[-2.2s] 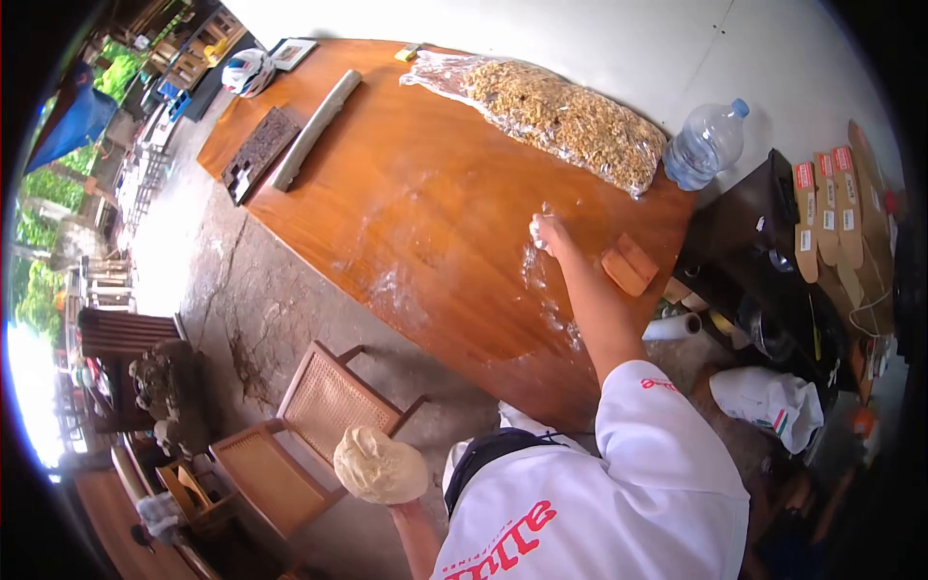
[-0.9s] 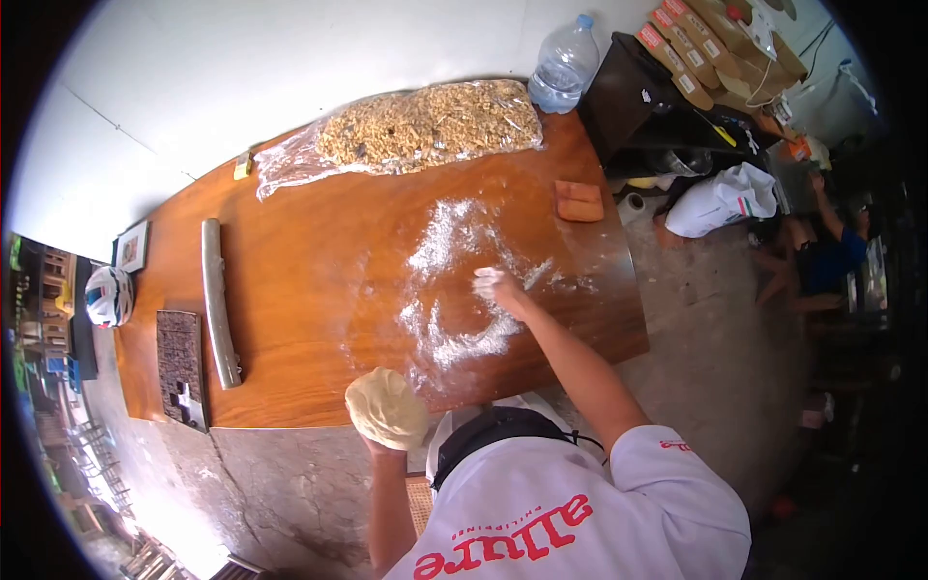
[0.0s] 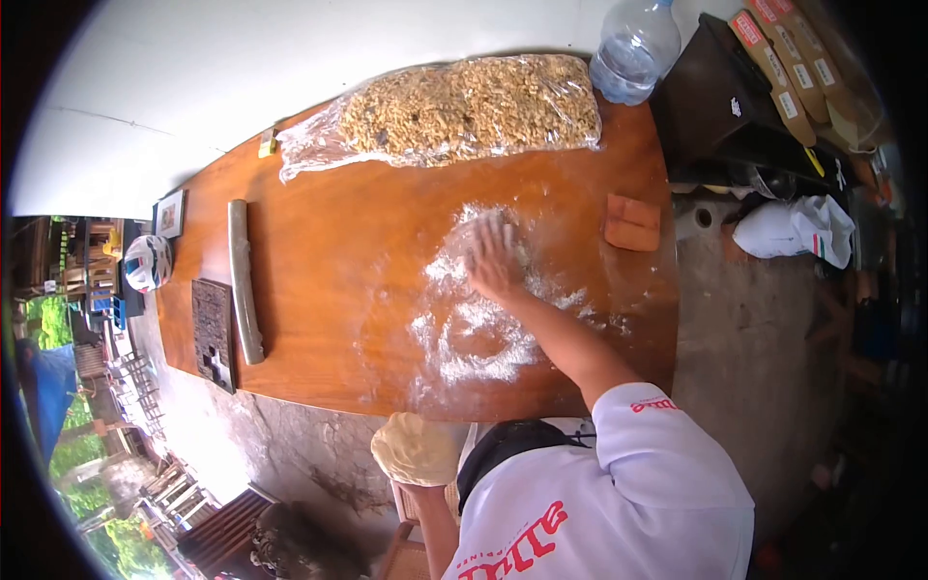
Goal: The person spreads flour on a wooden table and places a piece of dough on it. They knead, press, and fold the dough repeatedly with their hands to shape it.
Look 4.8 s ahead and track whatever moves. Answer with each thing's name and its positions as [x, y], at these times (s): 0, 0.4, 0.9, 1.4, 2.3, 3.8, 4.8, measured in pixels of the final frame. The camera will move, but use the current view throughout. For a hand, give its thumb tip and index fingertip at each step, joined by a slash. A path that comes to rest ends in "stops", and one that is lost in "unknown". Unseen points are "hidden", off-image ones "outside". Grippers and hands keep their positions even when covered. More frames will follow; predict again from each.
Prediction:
pale ball of dough: [415, 449] [416, 441] [407, 447] [470, 386] [519, 339] [485, 366] [496, 275]
left hand: [388, 446]/[398, 424] [388, 438]/[400, 418] [375, 439]/[394, 421] [478, 417]/[442, 378] [382, 341]/[408, 324] [463, 343]/[467, 331] [461, 232]/[469, 234]
right hand: [466, 253]/[477, 221] [528, 293]/[551, 263] [453, 324]/[455, 292] [519, 386]/[497, 359] [548, 329]/[531, 307] [468, 376]/[465, 368] [468, 243]/[465, 259]

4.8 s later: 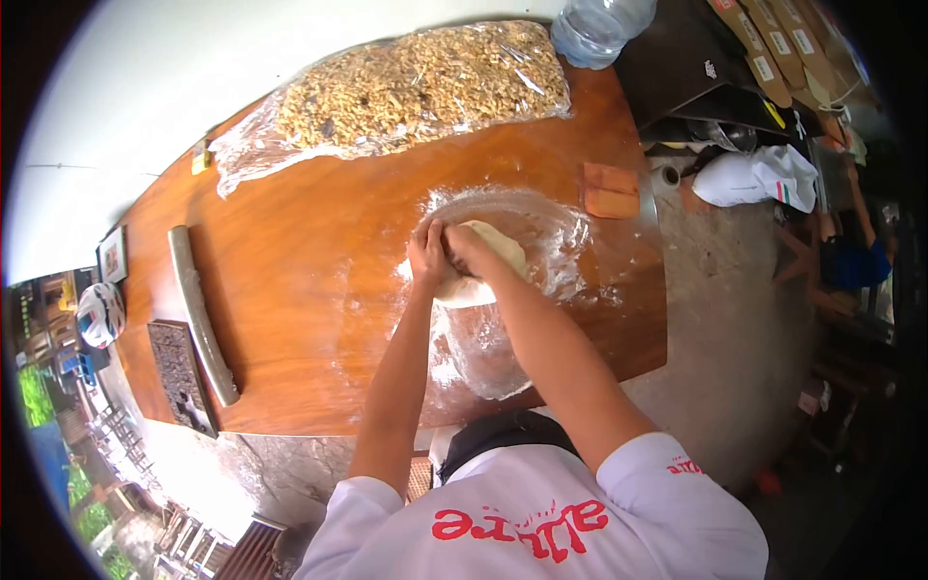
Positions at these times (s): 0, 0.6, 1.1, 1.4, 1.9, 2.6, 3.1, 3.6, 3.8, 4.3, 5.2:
pale ball of dough: [480, 265] [472, 313] [477, 348] [490, 355] [483, 305] [487, 298] [473, 383] [491, 348] [487, 307] [488, 270] [509, 347]
left hand: [435, 224]/[443, 224] [473, 357]/[471, 351] [456, 320]/[452, 308] [476, 366]/[454, 365] [492, 281]/[464, 308] [485, 344]/[477, 326] [461, 364]/[453, 350] [494, 355]/[488, 329] [497, 301]/[482, 272] [469, 247]/[457, 230] [486, 354]/[490, 348]
right hand: [444, 234]/[442, 252] [495, 296]/[495, 279] [472, 344]/[471, 343] [483, 369]/[495, 367] [495, 289]/[503, 293] [503, 262]/[511, 250] [479, 392]/[478, 380] [500, 354]/[503, 368] [502, 288]/[506, 300] [498, 226]/[493, 230] [507, 356]/[501, 368]

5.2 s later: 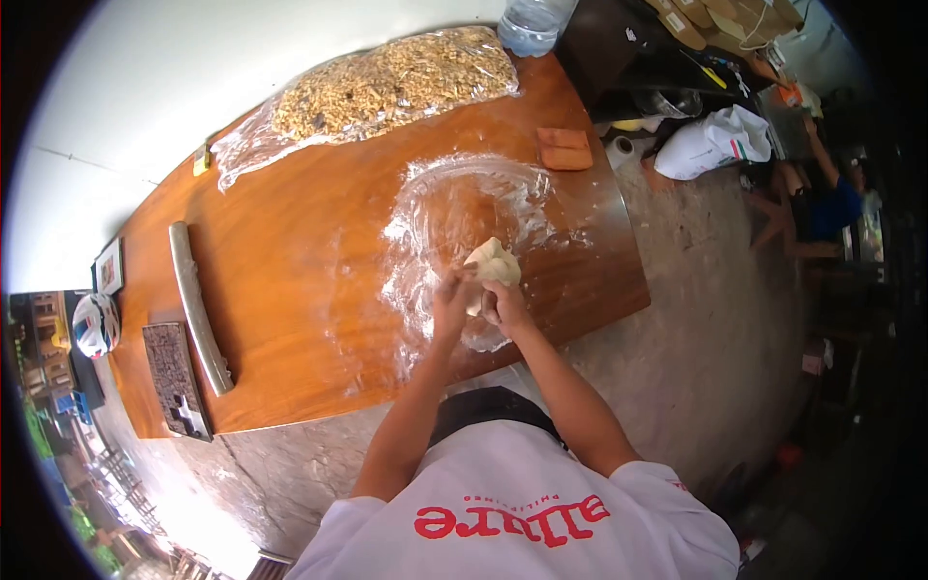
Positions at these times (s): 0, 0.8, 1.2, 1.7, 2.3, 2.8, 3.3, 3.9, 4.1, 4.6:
pale ball of dough: [490, 273] [474, 213] [469, 225] [461, 253] [458, 270] [454, 242] [453, 202] [444, 277] [446, 290] [448, 293]
left hand: [469, 279]/[473, 276] [473, 199]/[476, 219] [467, 249]/[480, 249] [419, 219]/[414, 219] [450, 280]/[460, 298] [451, 231]/[455, 256] [445, 184]/[448, 198] [412, 289]/[413, 289] [421, 275]/[408, 265] [428, 297]/[414, 294]
right hand: [489, 283]/[486, 296] [486, 197]/[492, 212] [482, 199]/[494, 182] [466, 241]/[469, 230] [473, 283]/[471, 289] [453, 225]/[462, 238] [448, 159]/[454, 170] [446, 271]/[449, 261] [447, 286]/[452, 281] [447, 285]/[462, 296]

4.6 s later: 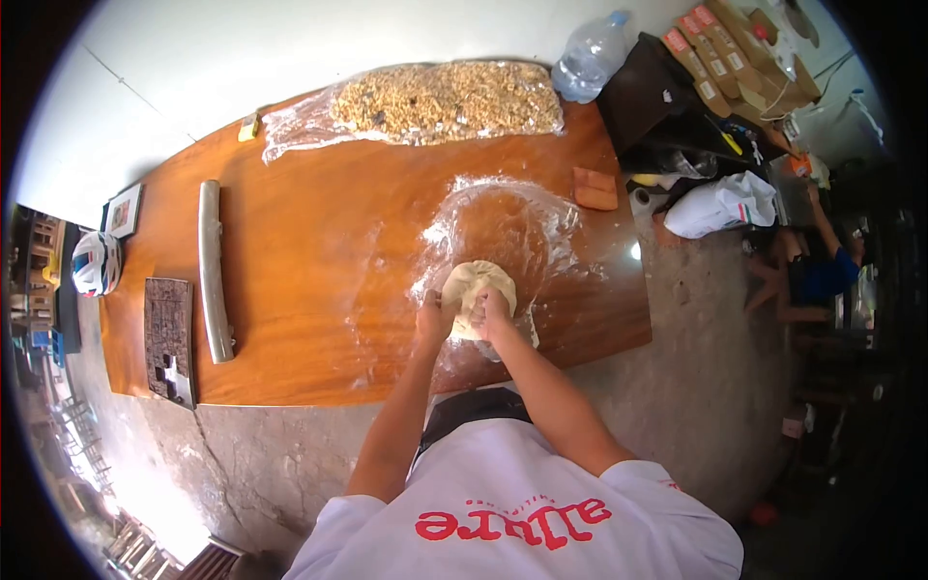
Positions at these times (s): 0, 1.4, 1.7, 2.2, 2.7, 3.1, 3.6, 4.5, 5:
pale ball of dough: [478, 299] [495, 274] [498, 282] [494, 262] [494, 218] [508, 260] [505, 283] [502, 235] [501, 227]
left hand: [459, 300]/[444, 296] [480, 301]/[459, 298] [489, 300]/[473, 309] [500, 265]/[492, 280] [487, 198]/[485, 204] [508, 271]/[503, 269] [479, 286]/[477, 289] [492, 209]/[498, 241] [489, 218]/[496, 239]
right hand: [479, 292]/[493, 303] [486, 286]/[492, 295] [498, 301]/[502, 304] [499, 251]/[499, 263] [489, 182]/[494, 194] [529, 200]/[527, 201] [496, 313]/[496, 285] [497, 218]/[498, 239] [513, 185]/[510, 191]

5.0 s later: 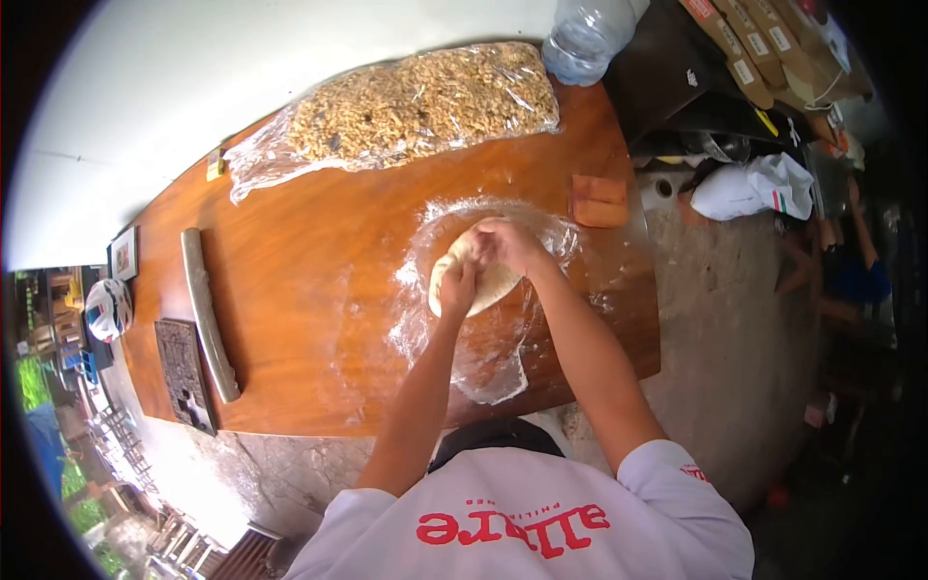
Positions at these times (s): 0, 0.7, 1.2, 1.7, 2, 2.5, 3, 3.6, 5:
pale ball of dough: [476, 271] [457, 363] [453, 365] [468, 294] [473, 273] [458, 316] [459, 333] [450, 373] [476, 330]
left hand: [464, 256]/[474, 279] [408, 359]/[425, 355] [446, 306]/[459, 324] [462, 260]/[460, 300] [458, 234]/[462, 261] [451, 315]/[466, 319] [434, 346]/[446, 340] [413, 346]/[425, 353] [469, 306]/[469, 332]
right hand: [485, 223]/[481, 232] [464, 379]/[467, 353] [476, 306]/[484, 319] [468, 296]/[465, 310] [468, 250]/[472, 264] [479, 308]/[485, 283] [461, 312]/[465, 311] [452, 389]/[441, 367] [477, 312]/[485, 322]

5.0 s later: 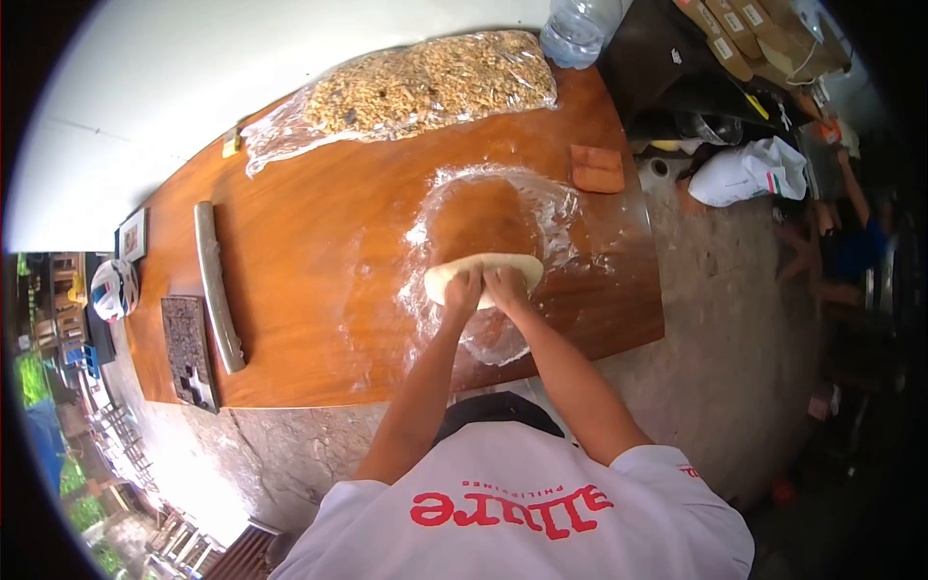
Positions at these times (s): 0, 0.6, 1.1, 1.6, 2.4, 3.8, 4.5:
pale ball of dough: [484, 278] [475, 308] [482, 284] [467, 284] [481, 273] stops
left hand: [477, 260]/[477, 288] [422, 358]/[419, 377] [454, 261]/[455, 271] [396, 423]/[397, 440] [486, 254]/[479, 264] [491, 289]/[491, 302] [453, 275]/[451, 291]
right hand: [484, 266]/[492, 278] [559, 319]/[573, 333] [652, 426]/[660, 440] [446, 300]/[455, 309] [628, 425]/[630, 441] [627, 355]/[631, 372] [551, 341]/[562, 348]

